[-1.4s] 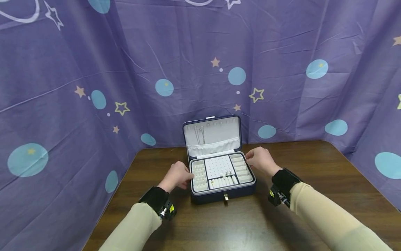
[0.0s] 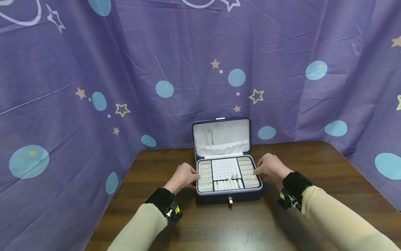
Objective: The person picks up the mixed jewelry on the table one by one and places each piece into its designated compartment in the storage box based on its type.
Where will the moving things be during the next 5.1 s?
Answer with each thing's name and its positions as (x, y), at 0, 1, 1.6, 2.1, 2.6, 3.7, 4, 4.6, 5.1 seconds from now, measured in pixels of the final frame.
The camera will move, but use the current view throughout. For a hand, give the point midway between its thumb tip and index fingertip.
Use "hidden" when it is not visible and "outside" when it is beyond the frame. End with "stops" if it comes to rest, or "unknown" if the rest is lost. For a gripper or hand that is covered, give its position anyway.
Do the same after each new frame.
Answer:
navy blue jewelry box: (227, 172) (231, 172) (231, 173) (231, 173) (231, 173) (232, 174) stops
left hand: (196, 179) (198, 169) (190, 135) (191, 124) (192, 126) (194, 141) (194, 144) (194, 153) (194, 160)
right hand: (251, 174) (256, 177) (256, 178) (256, 178) (256, 178) (256, 178) (255, 178) (258, 178) (259, 178)

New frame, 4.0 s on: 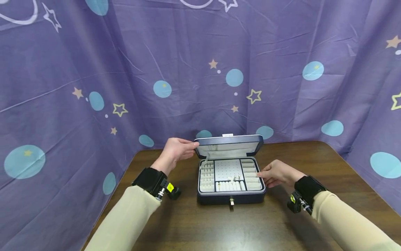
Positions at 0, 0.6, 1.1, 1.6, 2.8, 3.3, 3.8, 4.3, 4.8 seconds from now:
left hand: (192, 144) (192, 153) (192, 160) (194, 170) (196, 178) (196, 180) (196, 182) stops
right hand: (253, 177) (255, 177) (256, 177) (256, 179) (256, 179) (257, 174) (257, 170) (256, 174) (256, 175)

